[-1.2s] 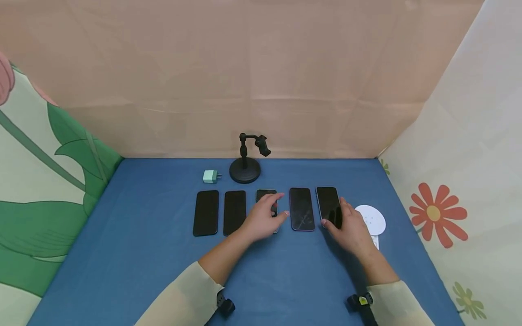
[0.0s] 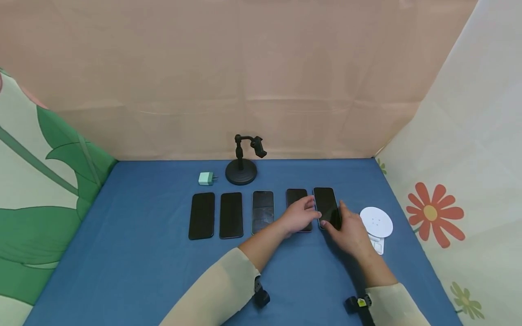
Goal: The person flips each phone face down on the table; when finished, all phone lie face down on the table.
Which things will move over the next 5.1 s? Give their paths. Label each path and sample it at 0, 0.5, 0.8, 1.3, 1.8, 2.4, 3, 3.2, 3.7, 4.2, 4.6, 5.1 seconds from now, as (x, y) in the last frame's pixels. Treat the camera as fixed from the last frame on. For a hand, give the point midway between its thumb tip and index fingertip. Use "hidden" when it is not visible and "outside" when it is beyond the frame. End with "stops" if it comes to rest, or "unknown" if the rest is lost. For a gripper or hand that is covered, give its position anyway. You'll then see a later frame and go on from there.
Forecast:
right hand: (329, 211) (329, 210) (329, 211) (328, 210) (324, 211) (320, 212) (323, 210) (323, 210) (328, 208) (336, 210) (341, 211) (340, 214)

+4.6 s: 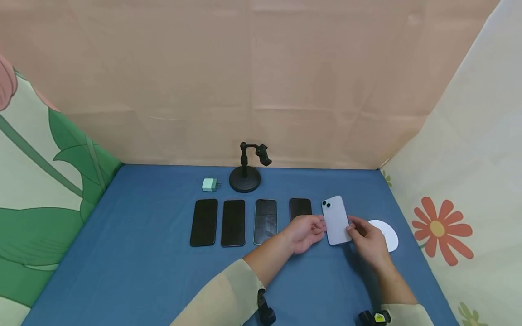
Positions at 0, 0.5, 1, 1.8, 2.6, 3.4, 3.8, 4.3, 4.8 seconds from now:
pink phone: (300, 211) (300, 211) (300, 211) (300, 211) (300, 211) (300, 211) (300, 211) (292, 224) (294, 221)
left hand: (320, 223) (318, 221) (315, 220) (313, 220) (303, 218) (288, 212) (284, 212) stops
right hand: (345, 222) (344, 225) (339, 227) (337, 225) (326, 221) (312, 220) (308, 220) stops

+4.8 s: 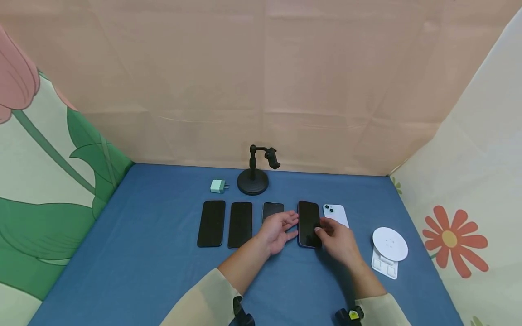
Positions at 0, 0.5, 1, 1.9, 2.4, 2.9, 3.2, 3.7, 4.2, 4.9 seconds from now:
left hand: (291, 215) (286, 213) (286, 210) (289, 208) (288, 213) (289, 215) (288, 215) (288, 215) (287, 216) (277, 214)
right hand: (315, 223) (311, 223) (306, 219) (306, 214) (314, 214) (315, 217) (317, 219) (315, 221) (314, 223) (299, 223)

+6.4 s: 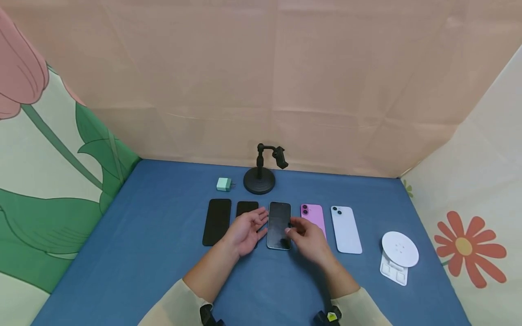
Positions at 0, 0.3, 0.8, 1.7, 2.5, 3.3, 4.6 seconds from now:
right hand: (285, 225) (285, 224) (283, 222) (274, 218) (284, 216) (291, 221) (287, 225)

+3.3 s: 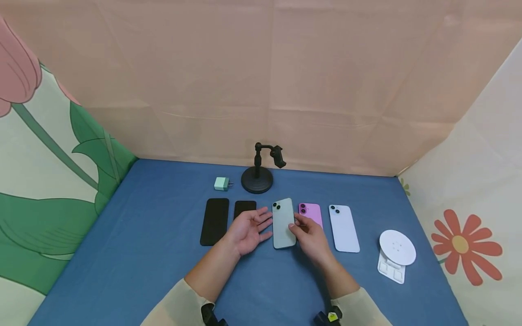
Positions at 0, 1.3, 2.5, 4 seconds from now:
pink phone: (245, 208) (245, 208) (245, 208) (242, 229)
left hand: (261, 214) (257, 211) (233, 210) (221, 211)
right hand: (289, 220) (285, 225) (263, 224) (251, 227)

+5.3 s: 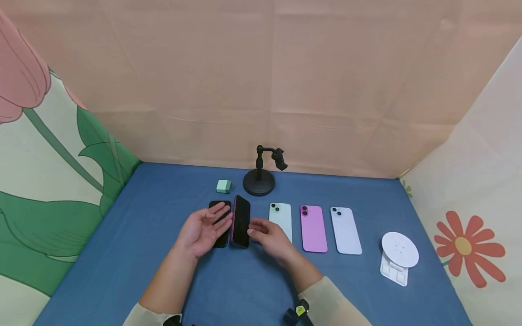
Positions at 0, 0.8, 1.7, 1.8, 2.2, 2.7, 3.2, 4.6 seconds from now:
pink phone: (241, 222) (248, 221) (253, 222) (253, 222) (252, 223) stops
left hand: (216, 208) (230, 210) (231, 214) (231, 214) (230, 213) (227, 213) (225, 212) (200, 208)
right hand: (246, 226) (247, 220) (256, 222) (257, 222) (257, 225) (256, 228) (256, 232) (239, 229)

